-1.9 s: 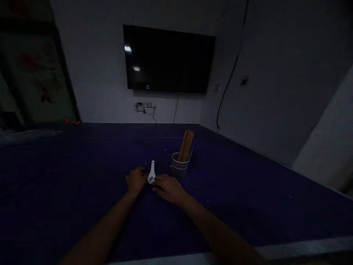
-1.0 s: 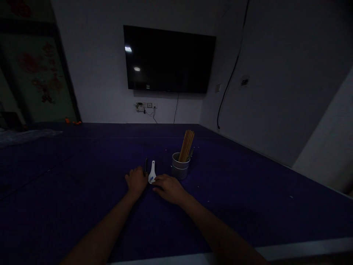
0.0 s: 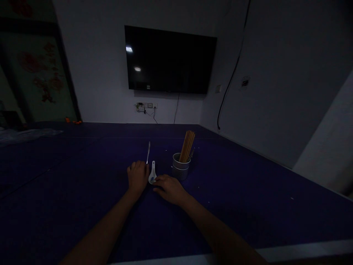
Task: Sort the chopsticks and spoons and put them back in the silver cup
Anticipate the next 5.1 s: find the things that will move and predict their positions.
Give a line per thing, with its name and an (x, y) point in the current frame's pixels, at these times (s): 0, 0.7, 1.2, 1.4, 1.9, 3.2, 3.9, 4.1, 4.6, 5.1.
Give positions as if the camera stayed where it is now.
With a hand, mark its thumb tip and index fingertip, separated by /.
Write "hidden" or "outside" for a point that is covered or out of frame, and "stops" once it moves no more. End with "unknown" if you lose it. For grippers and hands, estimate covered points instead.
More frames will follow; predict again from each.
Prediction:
long metal spoon: (148, 156) (175, 163) (202, 154) (199, 154) (193, 153) stops
left hand: (147, 166)/(146, 168) (163, 175)/(162, 177) (157, 170)/(159, 160) (157, 171)/(159, 160) (157, 171)/(159, 162) (156, 171)/(157, 165) (153, 171)/(154, 170) (152, 171)/(151, 171) (151, 174)/(149, 176) (151, 174)/(149, 177)
right hand: (154, 191)/(150, 187) (172, 162)/(170, 167) (201, 154)/(196, 157) (199, 152)/(195, 157) (191, 155)/(188, 159) (189, 156)/(193, 153) (170, 167)/(167, 165) (156, 181)/(155, 181) (154, 188)/(150, 186) (154, 190)/(149, 187)

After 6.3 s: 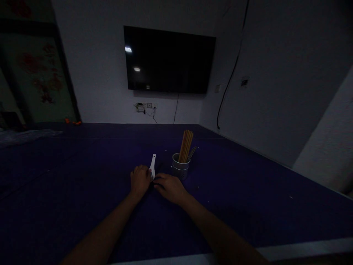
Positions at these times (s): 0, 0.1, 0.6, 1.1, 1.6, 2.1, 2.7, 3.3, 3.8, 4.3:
white ceramic spoon: (152, 168) (152, 166) (166, 171) (185, 157) (187, 156) (187, 157) stops
left hand: (149, 170)/(149, 174) (149, 167)/(149, 170) (159, 172)/(161, 169) (155, 170)/(158, 167) (155, 170)/(157, 167) (155, 170)/(157, 167) (156, 170)/(158, 168) (155, 171)/(158, 170) (156, 171)/(158, 170) (156, 171)/(157, 173)
right hand: (155, 186)/(152, 185) (158, 179)/(154, 178) (170, 171)/(164, 168) (190, 154)/(187, 156) (186, 155)/(185, 157) (187, 156)/(186, 160) (185, 158)/(185, 160) (185, 158)/(184, 162) (192, 159)/(194, 151) (179, 166)/(185, 157)

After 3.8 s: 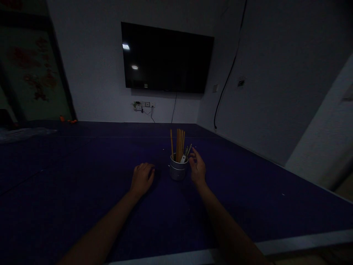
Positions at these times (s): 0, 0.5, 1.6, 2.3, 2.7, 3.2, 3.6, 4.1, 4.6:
silver cup: (179, 168) (180, 166) (203, 160) stops
bundle of wooden chopsticks: (180, 146) (180, 146) (208, 143) stops
white ceramic spoon: (183, 159) (183, 159) (205, 154) stops
left hand: (153, 170)/(155, 169) (153, 170)/(155, 171) (153, 172)/(154, 174) (155, 175)/(160, 162) (159, 179)/(168, 173) (155, 176)/(162, 170) (162, 181)/(172, 174) (154, 173)/(160, 168) (160, 178)/(169, 172)
right hand: (189, 158)/(191, 150) (176, 165)/(182, 156) (194, 158)/(212, 151) (161, 178)/(154, 177) (162, 185)/(155, 183) (160, 184)/(153, 181) unknown

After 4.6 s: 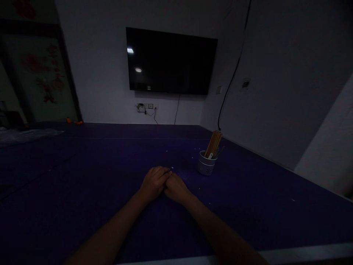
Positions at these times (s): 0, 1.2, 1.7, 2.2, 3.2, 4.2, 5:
silver cup: (207, 163) (207, 161) (194, 159) (164, 169) (119, 163) stops
bundle of wooden chopsticks: (213, 145) (213, 145) (196, 140) (161, 148) (116, 143) stops
white ceramic spoon: (211, 156) (210, 156) (197, 153) (167, 164) (121, 155) stops
long metal spoon: (220, 151) (220, 151) (205, 147) (172, 154) (125, 146) stops
short metal spoon: hidden hidden (202, 148) (170, 155) (122, 146) hidden hidden
left hand: (164, 180)/(173, 174) (155, 172)/(157, 168) (162, 172)/(159, 164) unknown

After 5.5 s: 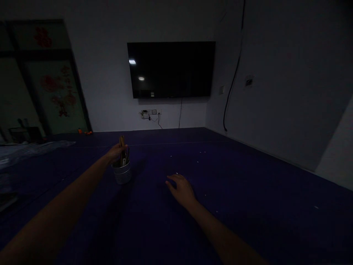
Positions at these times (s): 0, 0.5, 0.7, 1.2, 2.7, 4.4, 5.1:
bundle of wooden chopsticks: (122, 150) (123, 149) (121, 148) (117, 147) hidden hidden (103, 180)
left hand: (131, 147)/(125, 148) (129, 146)/(125, 146) (129, 143)/(124, 147) (123, 137)/(118, 141) unknown

